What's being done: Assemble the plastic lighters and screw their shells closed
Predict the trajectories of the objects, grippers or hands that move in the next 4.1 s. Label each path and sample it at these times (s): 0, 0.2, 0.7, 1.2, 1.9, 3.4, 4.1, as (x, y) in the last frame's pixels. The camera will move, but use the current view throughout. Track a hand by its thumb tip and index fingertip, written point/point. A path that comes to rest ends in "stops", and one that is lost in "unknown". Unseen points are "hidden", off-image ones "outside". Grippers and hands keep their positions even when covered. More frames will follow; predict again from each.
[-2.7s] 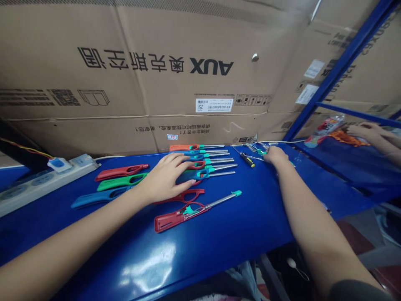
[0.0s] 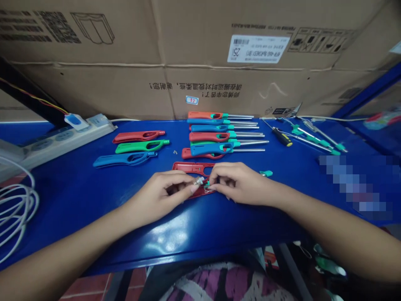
left hand: (197, 188)/(198, 191) (193, 182)/(193, 192) (196, 183)/(187, 201) (200, 193)/(201, 192) stops

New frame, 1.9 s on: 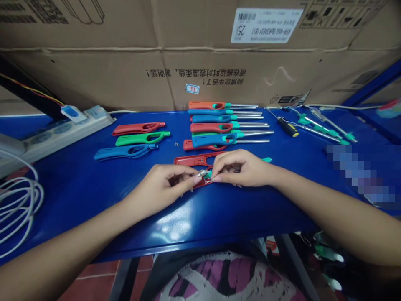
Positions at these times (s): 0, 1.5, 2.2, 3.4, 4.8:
clear lighter fuel tank: (199, 175) (202, 178) (203, 178) (202, 178) (194, 185)

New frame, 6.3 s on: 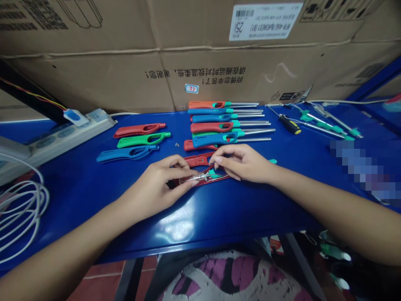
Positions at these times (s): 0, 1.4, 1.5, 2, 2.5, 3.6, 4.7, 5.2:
clear lighter fuel tank: (194, 178) (196, 181) (196, 181) (195, 182) (195, 182) (190, 183) (204, 182) (203, 180)
left hand: (198, 183)/(205, 176) (196, 185)/(199, 185) (196, 184)/(199, 183) (197, 184)/(199, 182) (193, 183)/(199, 182) (195, 186)/(195, 184) (201, 188)/(212, 182) (200, 188)/(216, 183)
right hand: (213, 161)/(213, 165) (216, 187)/(202, 185) (217, 187)/(203, 185) (217, 194)/(201, 183) (219, 192)/(201, 183) (217, 189)/(202, 181) (227, 179)/(225, 179) (229, 177)/(225, 180)

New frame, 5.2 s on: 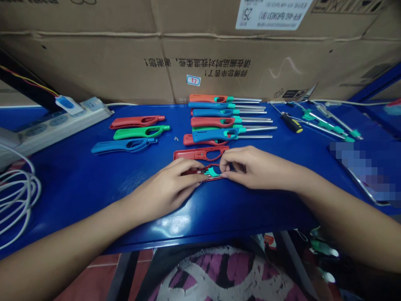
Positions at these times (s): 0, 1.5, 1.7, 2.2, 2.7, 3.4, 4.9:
red lighter shell cover: (200, 154) (200, 154) (200, 154) (200, 154) (204, 161) (205, 173) (203, 164)
clear lighter fuel tank: (202, 176) hidden hidden hidden (194, 178) hidden hidden
left hand: (199, 184)/(215, 179) (198, 184)/(216, 180) (198, 183)/(216, 180) (199, 183)/(215, 178) (192, 169)/(200, 153) (197, 184)/(196, 175) (195, 170)/(199, 168)
right hand: (228, 174)/(224, 176) (222, 178)/(221, 181) (222, 176)/(221, 181) (223, 161)/(214, 162) (224, 155)/(223, 155) (218, 179)/(213, 167) (219, 167)/(221, 163)

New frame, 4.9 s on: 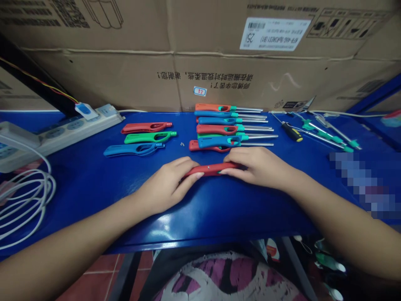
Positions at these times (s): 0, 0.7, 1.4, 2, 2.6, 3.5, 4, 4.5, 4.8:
red lighter body with metal nozzle: (212, 172) (211, 176) (205, 160) (210, 166) (208, 166) (206, 167) (206, 168) (209, 172) (220, 177)
red lighter shell cover: (208, 168) (206, 175) (201, 158) (206, 164) (203, 164) (200, 166) (200, 167) (203, 171) (214, 175)
left hand: (201, 174)/(204, 172) (205, 184)/(207, 180) (197, 166)/(199, 159) (197, 170)/(201, 161) (200, 173)/(200, 167) (205, 172)/(193, 184) (204, 175)/(193, 185) (203, 179)/(202, 175) (200, 177)/(210, 168)
right hand: (223, 172)/(225, 169) (220, 174)/(213, 176) (238, 163)/(237, 150) (231, 169)/(235, 163) (233, 165)/(232, 163) (236, 163)/(230, 161) (237, 164)/(231, 163) (230, 173)/(233, 173) (238, 172)/(247, 163)

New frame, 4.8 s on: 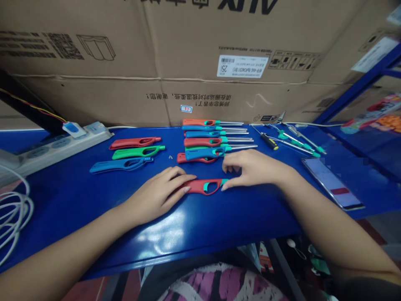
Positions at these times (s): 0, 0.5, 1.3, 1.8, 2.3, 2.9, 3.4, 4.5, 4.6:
black and yellow screwdriver: (268, 141) (271, 134) (184, 143) (178, 137) (177, 143) (179, 150) (223, 134) (219, 146) (217, 147)
small metal screw: hidden hidden hidden hidden hidden (157, 163) (183, 157) (186, 178) (185, 180)
left hand: (188, 188)/(197, 179) (183, 195)/(191, 183) (190, 198)/(197, 182) (189, 199)/(197, 184) (189, 199)/(197, 184) (189, 199)/(197, 184) (192, 198)/(197, 178) (187, 182)/(188, 183) (188, 183)/(189, 185)
right hand: (222, 182)/(230, 172) (268, 139)/(274, 139) (189, 146)/(186, 140) (185, 138)/(185, 134) (185, 146)/(183, 140) (188, 150)/(186, 145) (233, 123)/(229, 128) (227, 134)/(224, 139) (224, 135)/(222, 139)

